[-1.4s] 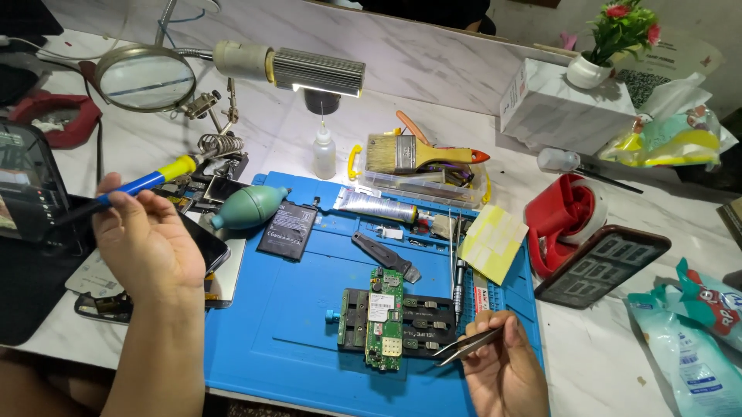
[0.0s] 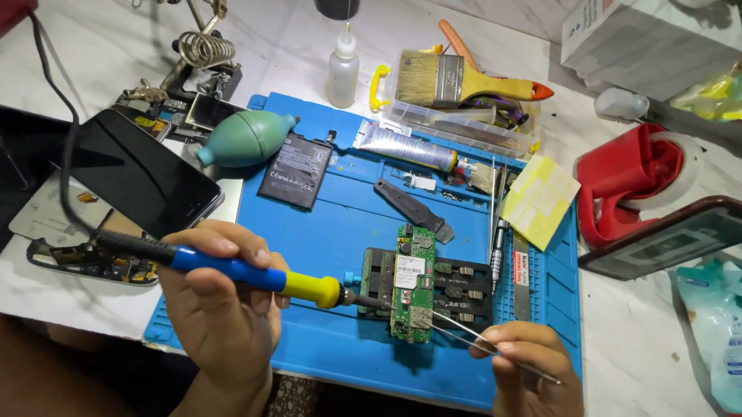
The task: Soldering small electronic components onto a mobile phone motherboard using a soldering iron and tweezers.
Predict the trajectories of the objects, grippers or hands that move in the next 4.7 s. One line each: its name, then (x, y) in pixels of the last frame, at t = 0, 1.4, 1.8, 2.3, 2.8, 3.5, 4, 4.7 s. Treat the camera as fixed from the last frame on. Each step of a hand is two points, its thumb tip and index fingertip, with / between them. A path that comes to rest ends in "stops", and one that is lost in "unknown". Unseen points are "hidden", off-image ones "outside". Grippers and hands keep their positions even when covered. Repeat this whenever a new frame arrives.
blue and yellow soldering iron: (264, 279) (315, 281) (320, 281) (323, 282) (330, 284) (310, 286) (220, 297) (204, 306)
metal tweezers: (496, 350) (464, 358) (465, 358) (465, 355) (461, 356) (474, 363) (518, 294) (520, 307)
small white pot with artificial flowers: (504, 56) (504, 56) (504, 56) (504, 56) (504, 56) (504, 56) (504, 56) (508, 41)
left hand: (197, 275)/(228, 252) (284, 262)/(304, 256) (293, 261)/(312, 255) (296, 264)/(312, 257) (306, 268)/(321, 257) (272, 272)/(288, 262) (136, 321)/(161, 287) (124, 331)/(156, 292)
right hand: (503, 357)/(500, 347) (468, 364)/(470, 361) (466, 363)/(469, 361) (469, 362)/(470, 360) (465, 361)/(466, 358) (478, 374)/(479, 367) (517, 320)/(527, 323) (505, 38)/(547, 12)

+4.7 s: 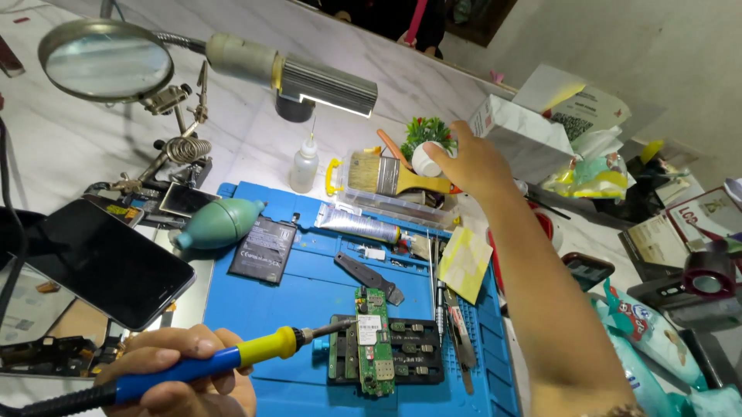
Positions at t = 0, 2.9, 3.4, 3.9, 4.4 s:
blue and yellow soldering iron: (218, 361) (230, 360) (244, 353) (213, 351) (50, 281)
metal tweezers: (460, 330) hidden (488, 377) (426, 381) (442, 320)
small white pot with artificial flowers: (429, 151) (537, 121) stops
left hand: (159, 386)/(170, 355) (169, 385)/(194, 355) (205, 357)/(214, 339) (163, 367)/(173, 346) (22, 324)/(12, 298)

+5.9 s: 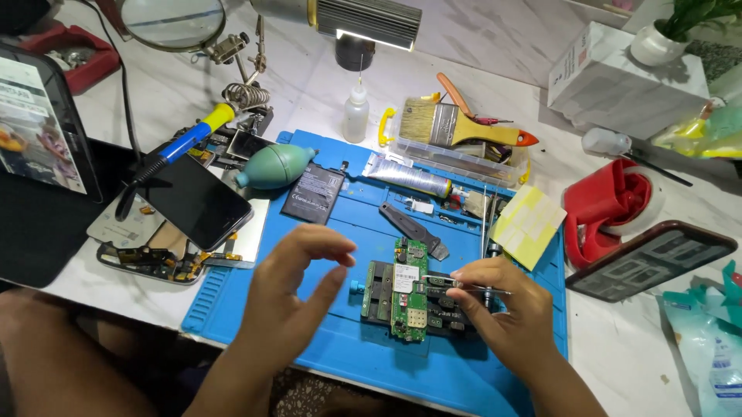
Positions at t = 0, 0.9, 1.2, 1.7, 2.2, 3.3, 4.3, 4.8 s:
metal tweezers: (467, 286) (445, 319) (435, 321) (433, 324) (434, 321) (470, 297) (498, 287) (492, 291)
left hand: (335, 261)/(344, 245) (351, 297)/(348, 293) (352, 299)/(349, 292) (356, 290)/(351, 287) (358, 289)/(348, 289) (360, 297)/(361, 275) (354, 287)/(352, 261) (209, 185)/(180, 157)
right hand: (449, 294)/(458, 280) (426, 331)/(429, 315) (418, 329)/(425, 315) (417, 327)/(428, 320) (419, 326)/(427, 317) (452, 304)/(457, 294) (479, 289)/(488, 278) (475, 292)/(480, 282)

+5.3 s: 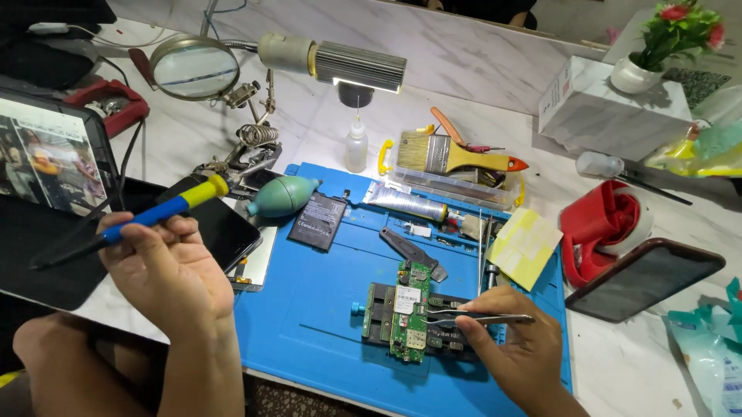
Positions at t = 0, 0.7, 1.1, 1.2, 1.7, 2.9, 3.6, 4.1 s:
blue and yellow soldering iron: (166, 210) (308, 290) (320, 299) (325, 301) (326, 300) (326, 301) (327, 305) (318, 305)
metal tweezers: (479, 317) (436, 347) (423, 351) stops
left hand: (129, 227)/(130, 225) (285, 266)/(287, 266) (303, 272)/(304, 274) (309, 274)/(309, 275) (313, 276)/(310, 276) (314, 277)/(311, 277) (315, 279)/(312, 279) (311, 279)/(305, 281)
right hand: (463, 318)/(470, 308) (419, 354)/(423, 336) (410, 357)/(418, 347) (411, 355)/(419, 346) (411, 355)/(420, 348) stops

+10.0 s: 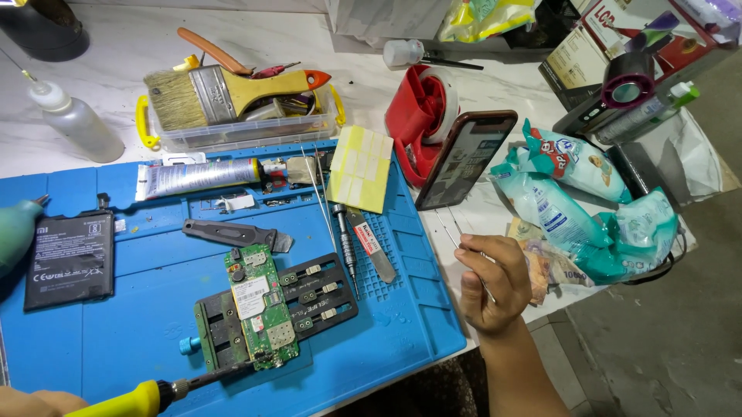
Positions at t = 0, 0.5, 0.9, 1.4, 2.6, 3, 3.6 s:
metal tweezers: (473, 261) (496, 272) hidden hidden hidden hidden hidden
crumpled banknotes: (540, 262) (540, 262) (499, 263) (503, 260) (462, 279) (456, 276) (464, 283)
right hand: (471, 272)/(460, 254) (481, 304)/(474, 268) (519, 263)/(520, 235) (507, 259)/(507, 243) (466, 290)/(451, 284) (465, 295)/(462, 275) (463, 292)/(470, 278)

